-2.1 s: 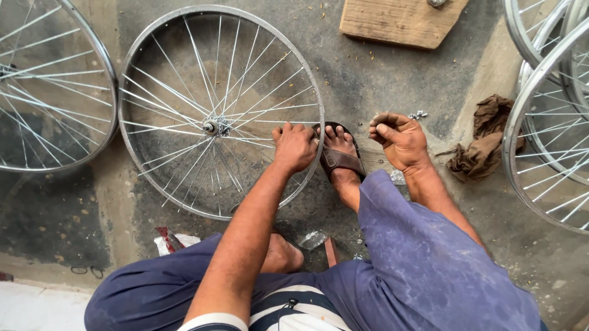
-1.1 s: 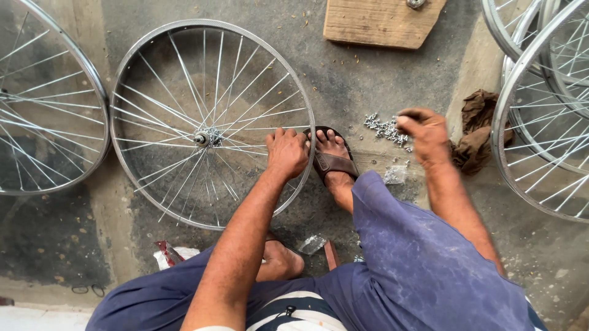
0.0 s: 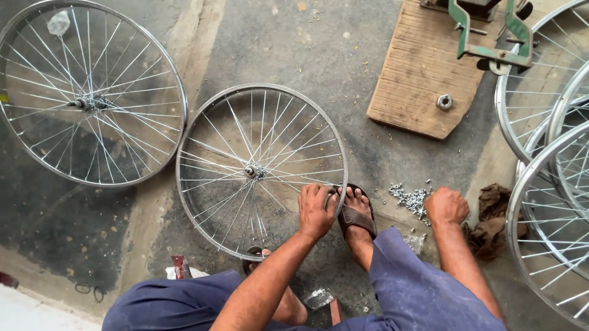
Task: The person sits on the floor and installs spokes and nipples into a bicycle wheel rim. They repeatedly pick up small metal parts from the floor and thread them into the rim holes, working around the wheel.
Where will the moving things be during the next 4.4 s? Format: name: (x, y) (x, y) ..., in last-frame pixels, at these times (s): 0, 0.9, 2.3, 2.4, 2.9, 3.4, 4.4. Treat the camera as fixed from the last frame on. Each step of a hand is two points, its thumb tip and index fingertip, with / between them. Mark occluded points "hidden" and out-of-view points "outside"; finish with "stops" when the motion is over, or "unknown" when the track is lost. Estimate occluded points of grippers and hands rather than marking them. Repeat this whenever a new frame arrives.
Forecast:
left hand: (336, 197)/(333, 191) (363, 210)/(360, 200) (348, 197)/(343, 190) (334, 192)/(327, 189) (329, 181)/(325, 188) (322, 180)/(318, 184) (323, 188)/(319, 188)
right hand: (436, 196)/(440, 198) (367, 200)/(366, 195) (369, 198)/(367, 189) (370, 199)/(370, 191) (371, 199)/(371, 191) (412, 164)/(409, 160) (417, 156)/(416, 155)

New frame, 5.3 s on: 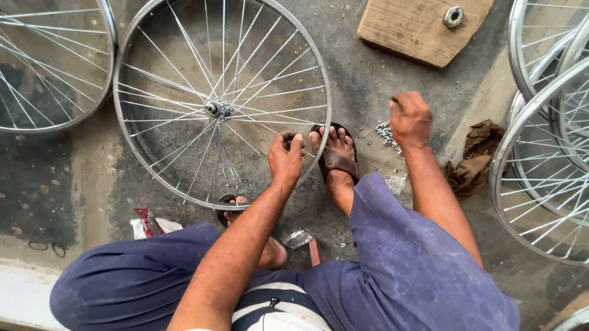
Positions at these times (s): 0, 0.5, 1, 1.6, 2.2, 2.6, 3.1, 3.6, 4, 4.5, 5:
partly laced silver bicycle wheel: (222, 104) (222, 102) (220, 104) (215, 101) (212, 101) (210, 103) (212, 103) (212, 102) (214, 100) (216, 100) (225, 103)
left hand: (299, 134)/(296, 133) (301, 133)/(297, 133) (299, 134)/(295, 134) (296, 114)/(299, 123) (312, 129)/(305, 129) (311, 132)/(306, 131) (312, 132)/(306, 131) (311, 130)/(307, 132) (311, 130)/(307, 133) (313, 141)/(304, 134) (318, 145)/(318, 134)
right hand: (393, 99)/(395, 97) (400, 112)/(404, 94) (394, 104)/(393, 100) (353, 132)/(354, 124) (327, 137)/(334, 130) (328, 140)/(334, 136) (327, 142)/(334, 139) (326, 140)/(333, 136) (324, 140)/(332, 138) (325, 143)/(323, 136) (328, 150)/(327, 140)

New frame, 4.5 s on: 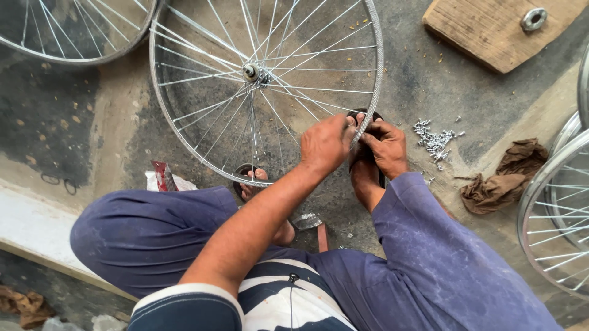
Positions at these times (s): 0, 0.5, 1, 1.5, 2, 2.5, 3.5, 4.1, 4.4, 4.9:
partly laced silver bicycle wheel: (264, 70) (277, 74) (284, 73) (279, 70) (269, 103) (272, 105) (279, 91) (279, 79) (286, 73) (282, 66)
left hand: (351, 131)/(344, 122) (356, 136)/(358, 125) (356, 136)/(361, 125) (352, 138)/(356, 119) (348, 140)/(347, 128) (350, 139)/(353, 123) (356, 134)/(356, 120) (355, 125)/(359, 113) (357, 124)/(359, 113) (396, 133)/(400, 120)
right hand: (361, 137)/(361, 129) (361, 144)/(363, 134) (361, 145)/(363, 134) (364, 145)/(367, 132) (355, 144)/(354, 133) (354, 129)/(353, 118) (360, 142)/(363, 131) (406, 127)/(408, 120) (392, 127)/(393, 124) (408, 134)/(417, 129)

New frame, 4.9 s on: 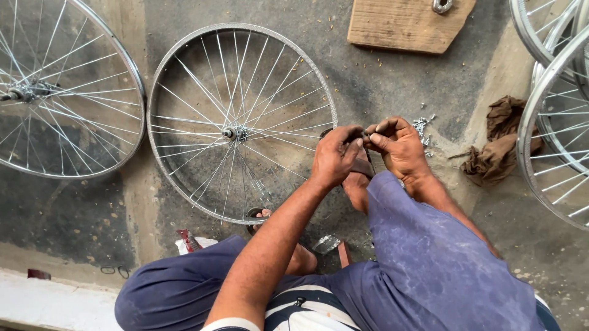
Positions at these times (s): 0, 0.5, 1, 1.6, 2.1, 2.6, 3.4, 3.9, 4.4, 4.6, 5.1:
partly laced silver bicycle wheel: (241, 127) (241, 127) (241, 127) (241, 127) (241, 127) (234, 120) (227, 129) stops
left hand: (360, 141)/(359, 128) (356, 147)/(354, 135) (323, 180)/(323, 170) (338, 168)/(339, 156) (318, 177)/(318, 167) (299, 164)/(296, 162) (229, 167)/(226, 167) (246, 171)/(238, 163) (270, 170)/(273, 169) (264, 167)/(266, 167) (288, 168)/(279, 171)
right hand: (377, 136)/(382, 129) (392, 118)/(398, 115) (377, 141)/(383, 138) (373, 144)/(373, 138) (398, 123)/(400, 118) (426, 95)/(432, 92) (333, 141)/(328, 135) (320, 155)/(316, 150) stops

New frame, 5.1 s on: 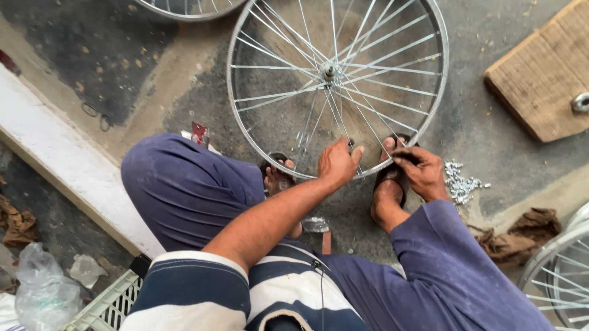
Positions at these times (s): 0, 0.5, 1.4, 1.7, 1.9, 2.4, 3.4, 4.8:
partly laced silver bicycle wheel: (336, 74) (338, 75) (346, 71) (348, 71) (348, 71) (354, 71) (352, 80) (344, 84)
left hand: (362, 149)/(347, 145) (381, 157)/(372, 154) (405, 151)/(394, 143) (407, 151)/(397, 146) (408, 150)/(399, 148) (408, 157)/(404, 146) (414, 162)/(416, 148) (407, 159)/(410, 148)
right hand: (397, 159)/(396, 152) (408, 168)/(410, 161) (408, 169)/(423, 168) (411, 169)/(425, 170) (413, 168)/(426, 169) (415, 165)/(419, 159) (412, 171)/(416, 164) (404, 169)/(412, 162)

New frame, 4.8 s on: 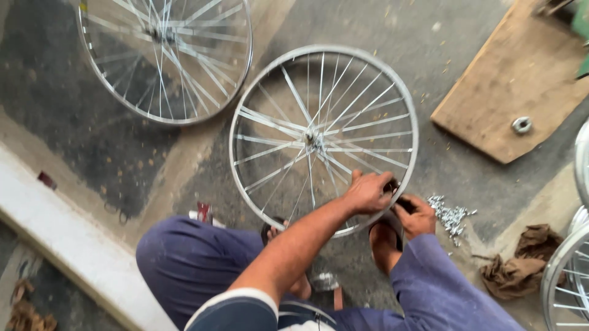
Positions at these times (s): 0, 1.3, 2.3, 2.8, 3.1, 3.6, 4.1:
partly laced silver bicycle wheel: (321, 141) (318, 148) (333, 134) (341, 135) (348, 134) (352, 139) (335, 136)
left hand: (391, 195)/(392, 184) (358, 192)/(337, 177) (382, 197)/(376, 190) (382, 202)/(375, 196) (380, 201)/(373, 194) (383, 204)/(375, 194) (382, 198)/(376, 191)
right hand: (395, 205)/(400, 196) (387, 197)/(391, 189) (472, 228)/(481, 225) (471, 227)/(474, 223) (476, 254)/(481, 254) (439, 264)/(438, 265) (435, 258)/(435, 258)

